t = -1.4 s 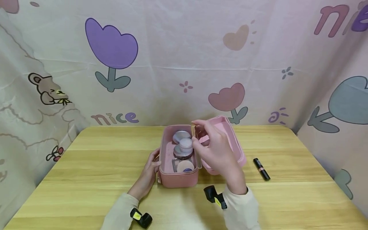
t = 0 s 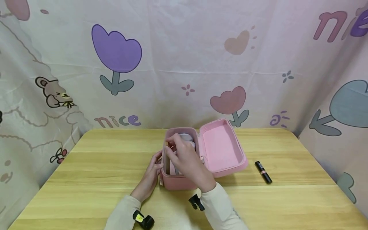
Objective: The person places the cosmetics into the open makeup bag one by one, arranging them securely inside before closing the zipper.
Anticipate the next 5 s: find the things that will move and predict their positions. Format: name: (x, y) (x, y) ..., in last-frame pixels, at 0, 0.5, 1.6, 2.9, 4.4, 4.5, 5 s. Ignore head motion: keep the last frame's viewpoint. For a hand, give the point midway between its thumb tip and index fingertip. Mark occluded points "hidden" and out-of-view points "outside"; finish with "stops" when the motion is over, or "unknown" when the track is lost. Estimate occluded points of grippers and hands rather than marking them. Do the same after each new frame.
right hand: (162, 146) (160, 154) (162, 154) (167, 151) (211, 139) (219, 136) (252, 129)

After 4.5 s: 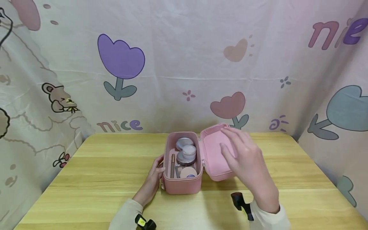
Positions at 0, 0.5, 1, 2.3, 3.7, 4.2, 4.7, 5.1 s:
right hand: (220, 138) (251, 132) (265, 136) (262, 153) (258, 171) (257, 172) unknown

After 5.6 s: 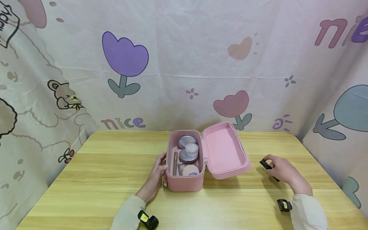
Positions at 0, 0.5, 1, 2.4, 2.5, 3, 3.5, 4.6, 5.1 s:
black lipstick tube: (270, 170) (267, 161) (266, 161) (266, 149) (267, 148) (266, 146) (260, 146) (234, 146) (211, 147)
right hand: (264, 168) (261, 159) (261, 158) (265, 147) (266, 146) (265, 144) (259, 144) (232, 142) (206, 143)

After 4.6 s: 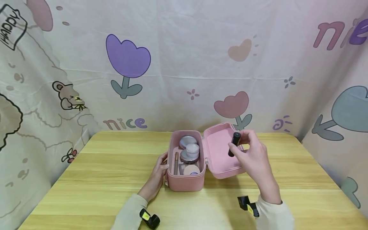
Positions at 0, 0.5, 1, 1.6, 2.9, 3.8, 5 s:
black lipstick tube: (234, 144) (211, 146) (191, 151) (177, 161) (173, 166) stops
right hand: (232, 142) (207, 142) (186, 147) (172, 155) (168, 164) (171, 163) (182, 154)

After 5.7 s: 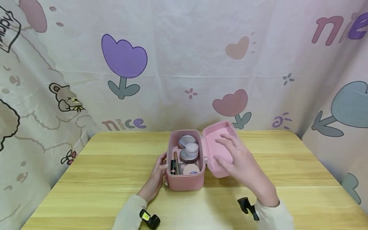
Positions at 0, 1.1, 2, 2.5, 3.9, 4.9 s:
right hand: (213, 149) (238, 135) (240, 149) (237, 149) (202, 154) (195, 162)

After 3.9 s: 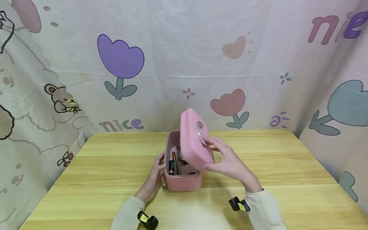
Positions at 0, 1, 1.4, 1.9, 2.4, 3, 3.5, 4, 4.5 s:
pink makeup case: (185, 161) (183, 158) (184, 156) (191, 153) (193, 151) (193, 151) (194, 151) stops
left hand: (163, 159) (162, 159) (159, 155) (165, 147) (172, 145) (171, 147) (171, 149) (172, 149) (171, 154)
right hand: (199, 154) (193, 163) (191, 164) (192, 165) (207, 160) (199, 170) (202, 174) (193, 179) (197, 184)

